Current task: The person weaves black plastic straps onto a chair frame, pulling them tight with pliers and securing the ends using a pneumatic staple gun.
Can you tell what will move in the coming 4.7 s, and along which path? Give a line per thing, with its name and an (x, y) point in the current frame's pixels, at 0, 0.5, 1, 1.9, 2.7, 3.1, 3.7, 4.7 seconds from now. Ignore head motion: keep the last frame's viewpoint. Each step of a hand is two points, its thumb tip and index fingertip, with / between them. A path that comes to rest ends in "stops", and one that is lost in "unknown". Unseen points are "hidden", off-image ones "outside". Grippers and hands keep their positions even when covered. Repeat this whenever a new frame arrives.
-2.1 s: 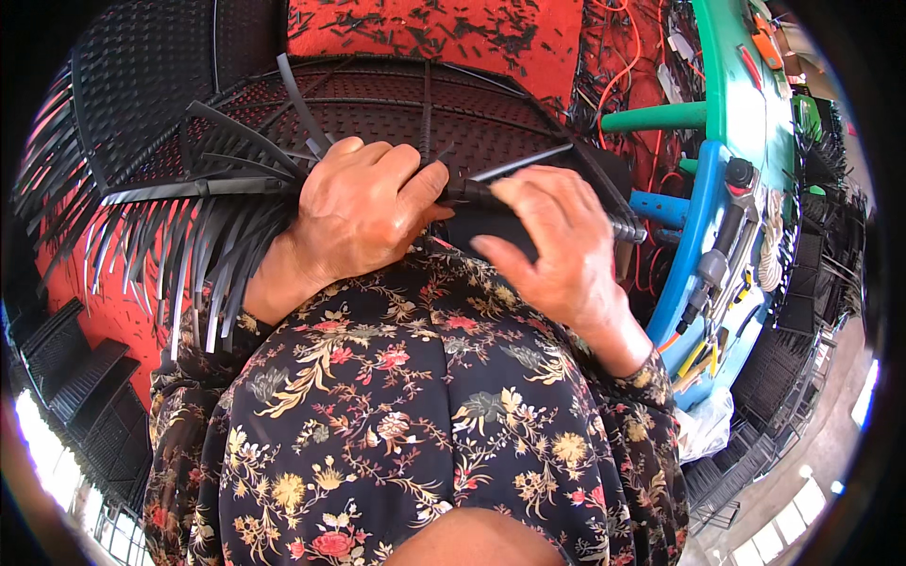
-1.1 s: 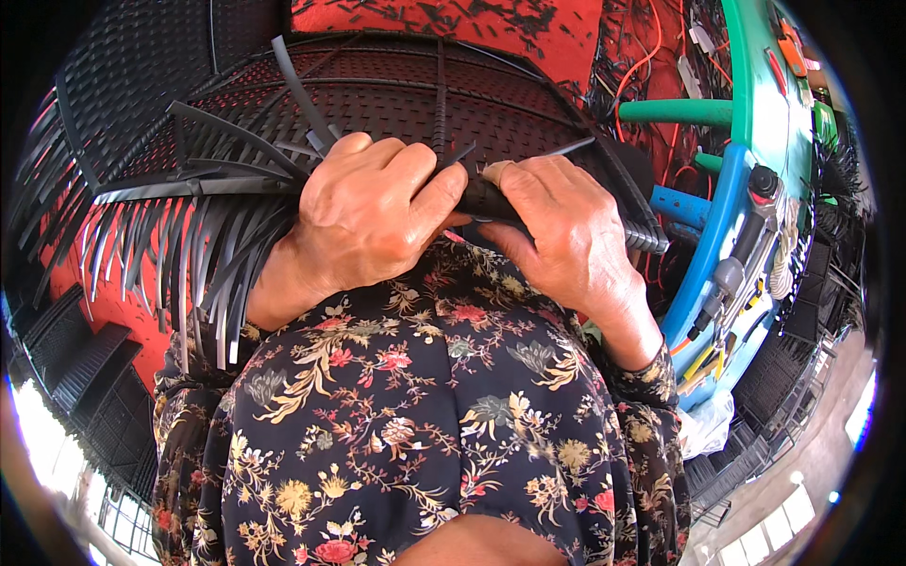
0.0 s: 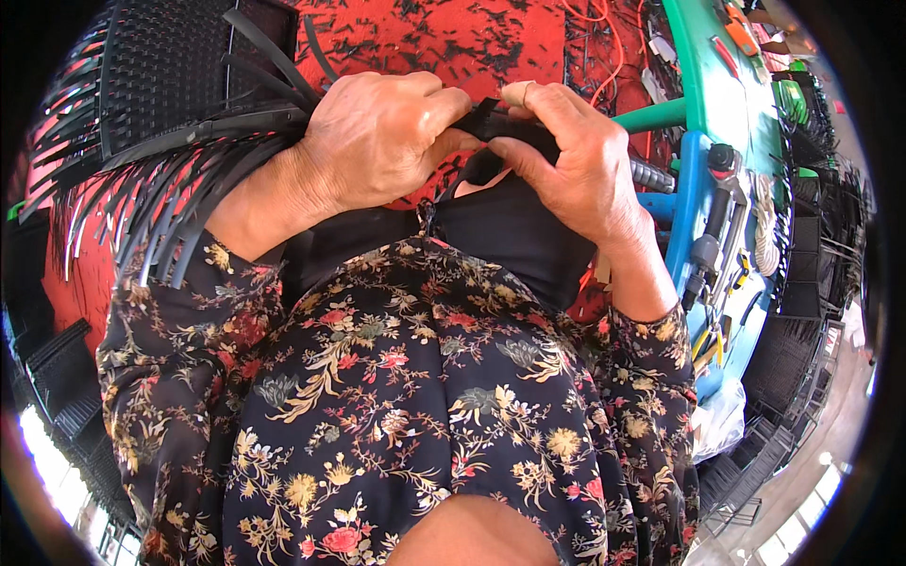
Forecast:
black woven chair frame: (290, 113) (310, 75) (303, 106) (302, 76) (320, 91) (348, 136) (399, 140) (330, 75)
left hand: (453, 141)/(450, 105) (502, 79)/(478, 52) (496, 123)/(486, 84) (483, 58)/(507, 19) (470, 130)/(483, 111) (464, 313)/(457, 284) (459, 384)/(450, 345) (520, 415)/(564, 457)
right hand: (495, 145)/(505, 98) (516, 60)/(515, 41) (518, 112)/(520, 58) (511, 63)/(521, 54) (497, 91)/(504, 85) (493, 215)/(491, 193) (474, 241)/(482, 216) (483, 33)/(486, 24)

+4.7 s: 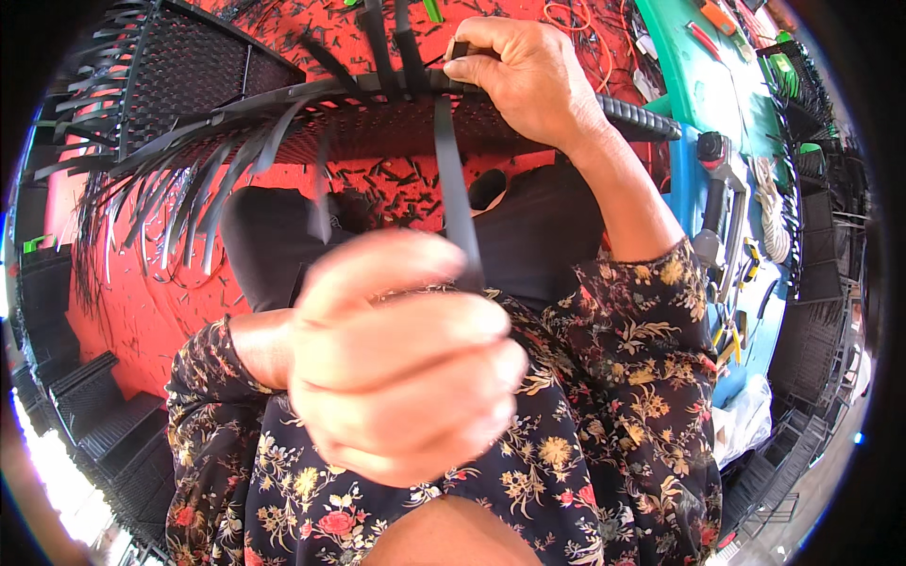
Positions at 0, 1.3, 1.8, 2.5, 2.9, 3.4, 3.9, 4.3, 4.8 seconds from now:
black woven chair frame: (333, 120) (306, 124) (301, 125) (303, 118) (304, 120) (308, 126) (309, 137) (357, 121) (409, 100)
gray pneumatic staple gun: (719, 201) (719, 201) (719, 201) (719, 201) (719, 201) (719, 201) (719, 201) (719, 201) (708, 182)
left hand: (490, 377)/(513, 399) (439, 107)/(447, 61) (437, 100)/(451, 69) (447, 87)/(452, 62) (446, 85)/(444, 62) (454, 93)/(446, 70) (453, 112)/(439, 96) (457, 73)/(451, 52) (392, 61)/(396, 41)
right hand: (452, 69)/(455, 60) (457, 77)/(452, 78) (458, 73)/(464, 78) (477, 64)/(476, 44) (471, 61)/(476, 49) (504, 75)/(502, 78) (489, 92)/(506, 103) (561, 18)/(563, 27) (697, 162)/(735, 166)

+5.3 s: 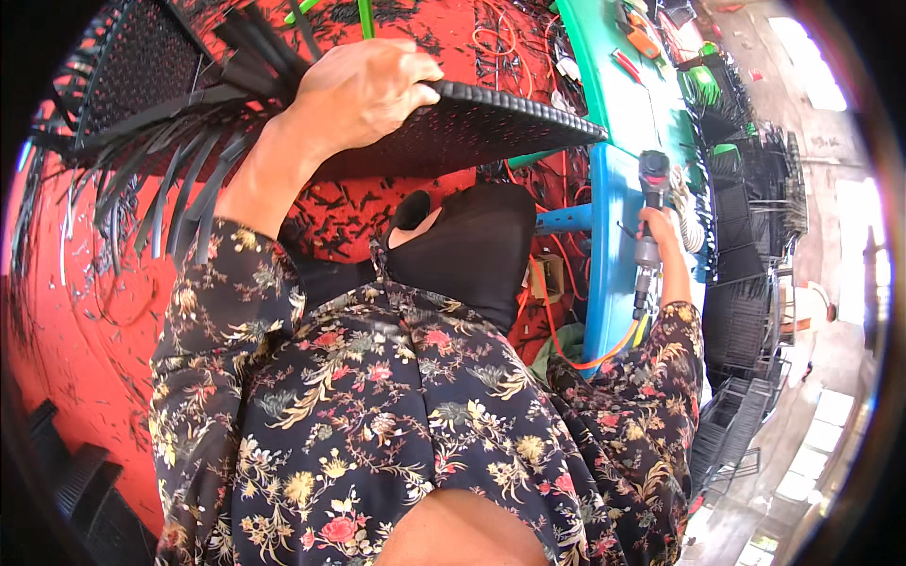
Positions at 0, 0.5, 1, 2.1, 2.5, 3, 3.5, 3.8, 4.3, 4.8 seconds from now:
black woven chair frame: (354, 141) (355, 157) (314, 136) (323, 146) (325, 134) (321, 129) (320, 131) (327, 135) (313, 142) (370, 153)
gray pneumatic staple gun: (653, 212) (655, 188) (588, 175) (554, 187) (557, 172) (538, 153) (524, 156) (527, 179) (508, 224) (632, 218)
left hand: (431, 95)/(428, 73) (445, 105)/(439, 90) (467, 104)/(461, 95) (481, 118)/(474, 109) (485, 110)/(480, 100) (485, 111)/(480, 97) (484, 112)/(478, 101) (486, 119)/(480, 107) (472, 116)/(471, 108) (458, 110)/(458, 94)
right hand: (636, 212)/(639, 217) (644, 251)/(640, 240) (600, 257)/(593, 237) (592, 251)/(576, 230) (595, 242)/(585, 229) (589, 245)/(568, 196) (591, 249)/(573, 209) (593, 249)/(582, 227) (613, 255)/(590, 224) (663, 226)/(655, 212)

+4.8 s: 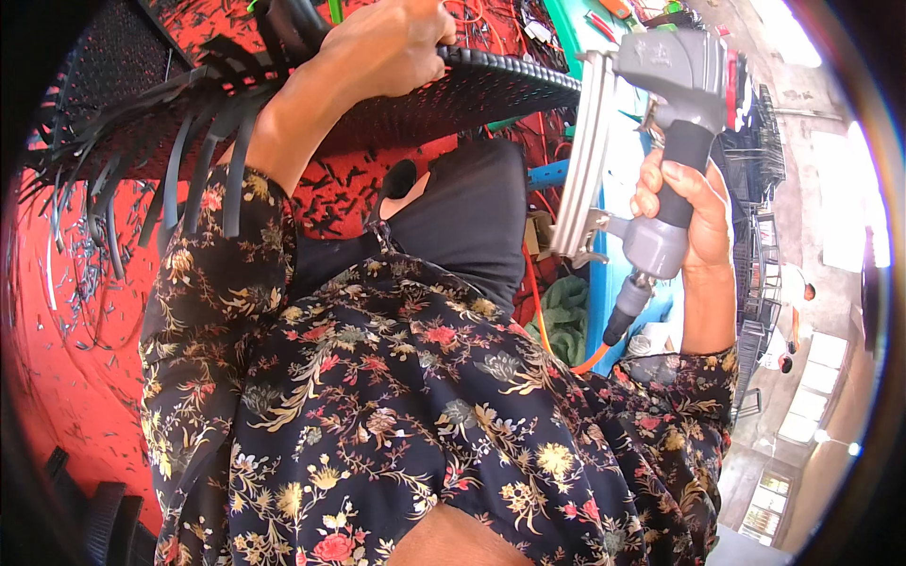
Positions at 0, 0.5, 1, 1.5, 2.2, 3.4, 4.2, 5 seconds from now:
black woven chair frame: (347, 116) (357, 80) (322, 55) (300, 65) (292, 83) (287, 87) (256, 92) (262, 79)
gray pneumatic staple gun: (668, 130) (659, 199) (650, 174) stops
yellow-handled cutting pliers: hidden (674, 283) (674, 283) (689, 176) (485, 23) hidden hidden hidden
left hand: (439, 64)/(438, 49) (371, 12)/outside outside outside outside outside outside (446, 67)/(451, 24)
right hand: (666, 171)/(656, 157) (615, 192)/(647, 177) (636, 292)/(668, 277) (665, 192)/(691, 160) (508, 49)/(510, 13) (416, 23)/outside (455, 38)/outside (487, 4)/(476, 18)

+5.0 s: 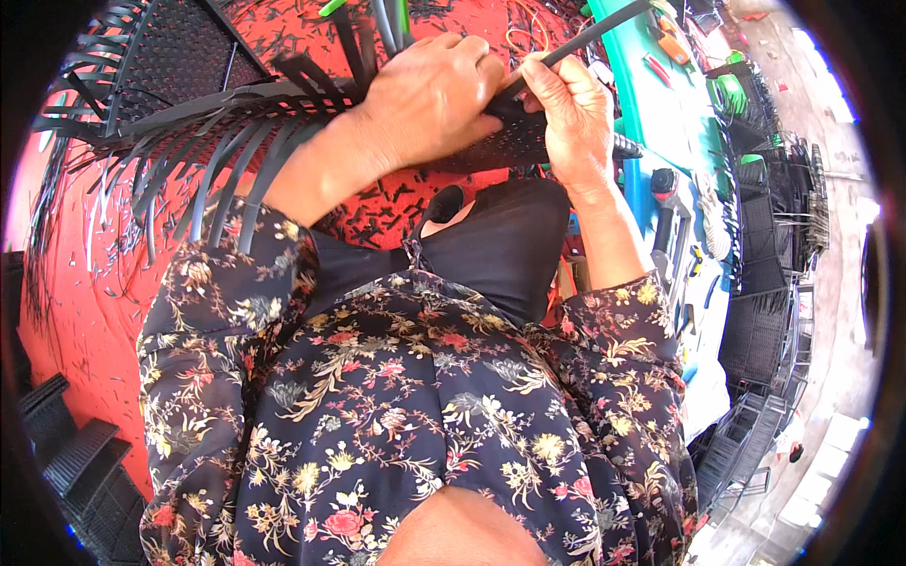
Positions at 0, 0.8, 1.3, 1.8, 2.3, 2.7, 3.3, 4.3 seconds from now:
black woven chair frame: (326, 113) (327, 140) (333, 148) (326, 143) (306, 182) (308, 188) (311, 170) (293, 129)
left hand: (488, 114)/(492, 75) (472, 138)/(457, 110) (474, 139)/(463, 111) (454, 152)/(467, 118) (450, 233)/(481, 198) (447, 244)/(480, 202) (434, 173)/(475, 148) (434, 134)/(472, 105)
right hand: (522, 59)/(514, 70) (543, 86)/(527, 118) (508, 32)/(504, 63) (459, 64)/(484, 80) (451, 134)/(479, 146) (440, 145)/(456, 159) (466, 88)/(459, 88) (458, 100)/(445, 98)

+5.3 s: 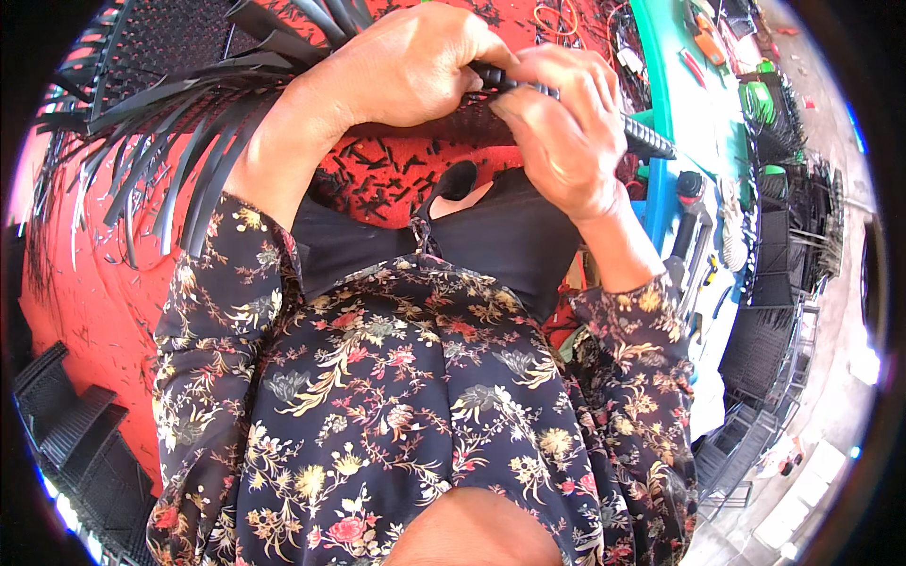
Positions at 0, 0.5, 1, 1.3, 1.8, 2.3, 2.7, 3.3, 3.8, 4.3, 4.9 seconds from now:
black woven chair frame: (311, 88) (338, 104) (411, 98) (429, 75) (408, 92) (392, 75) (384, 69) (375, 81) (377, 79) (382, 81) (384, 76)
gray pneumatic staple gun: (689, 229) (689, 229) (689, 229) (689, 229) (671, 231) (729, 215) (563, 132) (564, 122) (567, 126) (574, 131) (608, 159)
left hand: (467, 76)/(490, 62) (487, 69)/(505, 44) (499, 39)/(504, 13) (480, 7)/outside (517, 10)/outside outside outside outside outside outside outside
right hand: (507, 107)/(507, 95) (585, 47)/(602, 50) outside (647, 141)/(675, 135) (654, 223)/(665, 240) (691, 216)/(709, 206) (545, 179)/(567, 116) (562, 166)/(574, 103) (579, 166)/(584, 103) (594, 155)/(595, 108) (609, 186)/(623, 121)

